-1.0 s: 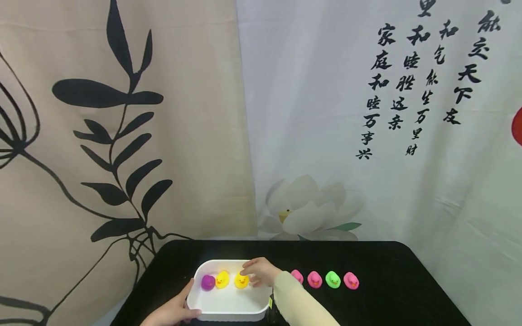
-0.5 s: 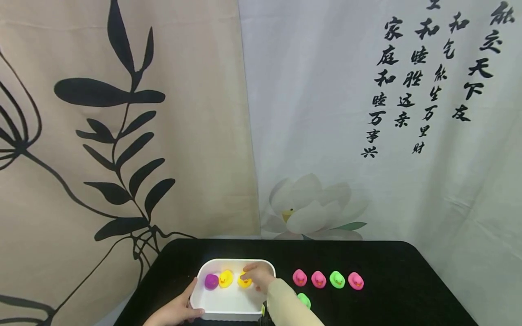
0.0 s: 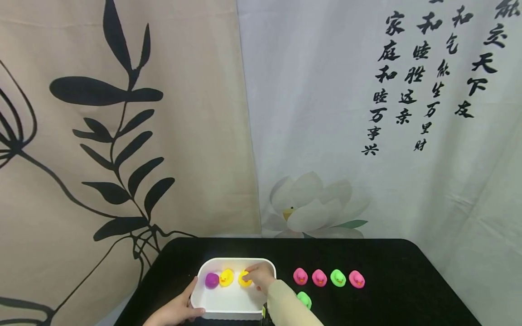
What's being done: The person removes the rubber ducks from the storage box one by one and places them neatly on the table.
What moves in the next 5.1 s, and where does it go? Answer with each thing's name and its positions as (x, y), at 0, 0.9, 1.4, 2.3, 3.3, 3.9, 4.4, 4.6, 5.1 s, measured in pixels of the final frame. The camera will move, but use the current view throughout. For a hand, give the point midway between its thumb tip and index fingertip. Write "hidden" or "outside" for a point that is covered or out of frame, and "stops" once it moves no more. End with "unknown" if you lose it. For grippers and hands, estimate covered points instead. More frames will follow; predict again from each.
yellow rubber duck: (245, 279) (240, 270) (245, 264) (259, 264) (284, 264) (303, 271) (313, 278) (317, 283) (323, 292)
right hand: (240, 275) (234, 267) (239, 259) (252, 261) (278, 259) (296, 266) (307, 273) (311, 278) (316, 286)

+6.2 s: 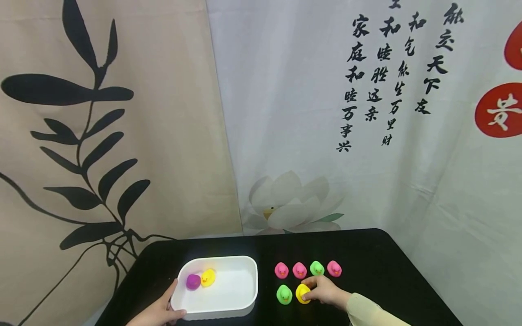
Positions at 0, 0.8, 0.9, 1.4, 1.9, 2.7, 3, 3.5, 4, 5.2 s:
right hand: (297, 290) (289, 268) (284, 263) (265, 261) (242, 264) (213, 263) (208, 263) (205, 268) (200, 274) (201, 276)

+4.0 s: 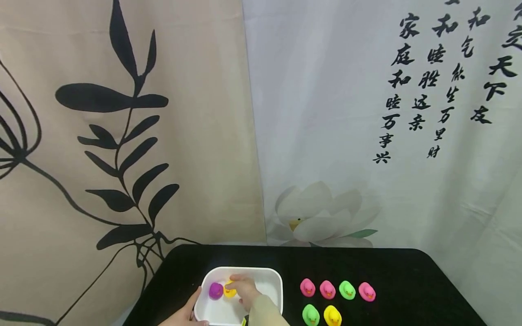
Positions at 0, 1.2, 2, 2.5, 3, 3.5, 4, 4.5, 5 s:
yellow rubber duck: (230, 289) (230, 290) (241, 279) (257, 275) (268, 277) (275, 274) (287, 274) (306, 277) (325, 284)
right hand: (223, 283) (224, 285) (234, 275) (250, 272) (261, 274) (269, 270) (280, 270) (299, 272) (319, 278)

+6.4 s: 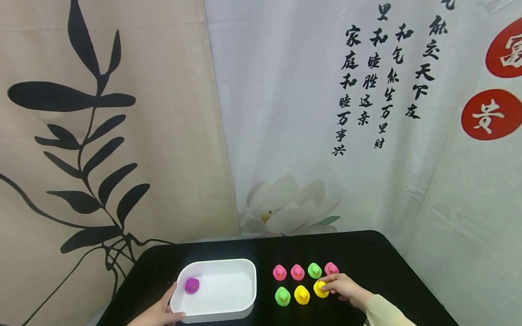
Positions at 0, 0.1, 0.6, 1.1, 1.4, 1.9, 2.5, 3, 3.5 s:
right hand: (315, 284) (315, 285) (315, 289) (316, 286) (315, 274) (289, 254) (250, 254) (222, 259) (205, 269)

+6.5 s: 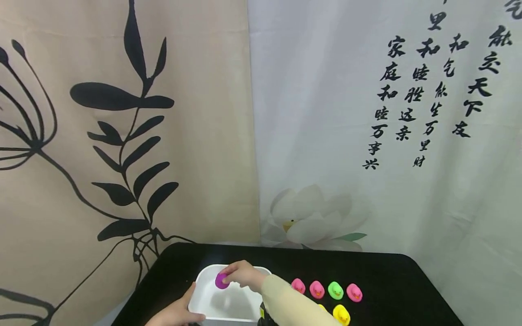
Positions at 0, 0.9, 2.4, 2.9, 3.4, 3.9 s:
purple rubber duck: (223, 280) (259, 273) (313, 266) (337, 273) (355, 286) hidden
right hand: (217, 279) (253, 270) (310, 262) (333, 270) (351, 284) unknown

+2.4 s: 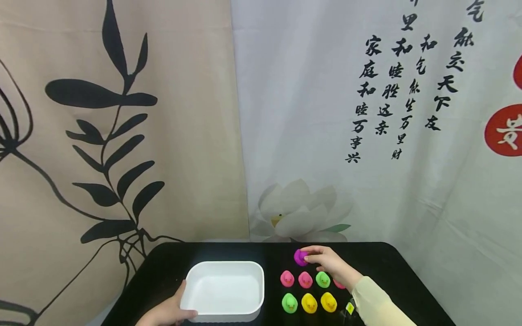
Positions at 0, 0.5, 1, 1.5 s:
purple rubber duck: (301, 257) (324, 263) (340, 275) hidden
right hand: (298, 254) (320, 261) (337, 273) unknown

